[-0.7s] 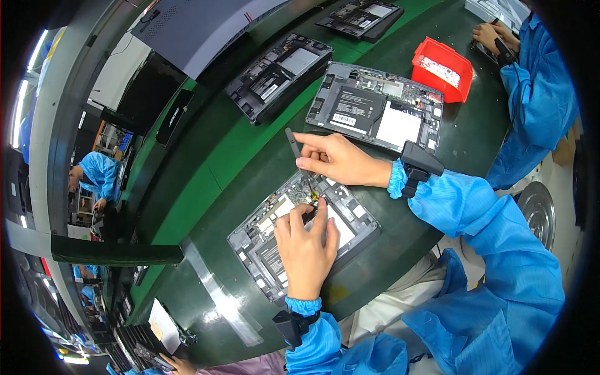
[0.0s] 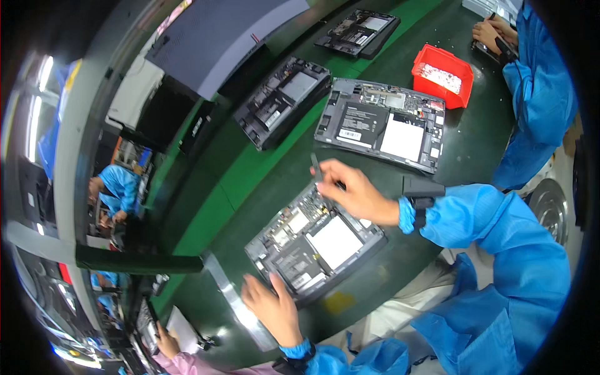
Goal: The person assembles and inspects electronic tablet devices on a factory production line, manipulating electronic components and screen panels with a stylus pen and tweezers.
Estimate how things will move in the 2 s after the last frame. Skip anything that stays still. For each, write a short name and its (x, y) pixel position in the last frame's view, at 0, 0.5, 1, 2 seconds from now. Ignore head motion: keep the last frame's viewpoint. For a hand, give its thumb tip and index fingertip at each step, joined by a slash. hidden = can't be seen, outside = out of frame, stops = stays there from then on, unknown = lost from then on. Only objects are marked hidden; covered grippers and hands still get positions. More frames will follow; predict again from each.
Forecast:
open tablet with exposed battery and white panel: (314, 242) (298, 240) (212, 195) (203, 199)
thin black stylus tool: (320, 178) (319, 175) (323, 175) (322, 163)
open tablet with exposed battery and gray panel: (282, 101) (282, 101) (282, 101) (295, 90)
left hand: (279, 277)/(253, 271) (259, 299)/(239, 283) (204, 237)/(187, 226) (245, 123)/(245, 138)
right hand: (319, 188)/(317, 173) (313, 173)/(308, 161) (321, 180)/(318, 167) (320, 163)/(318, 155)

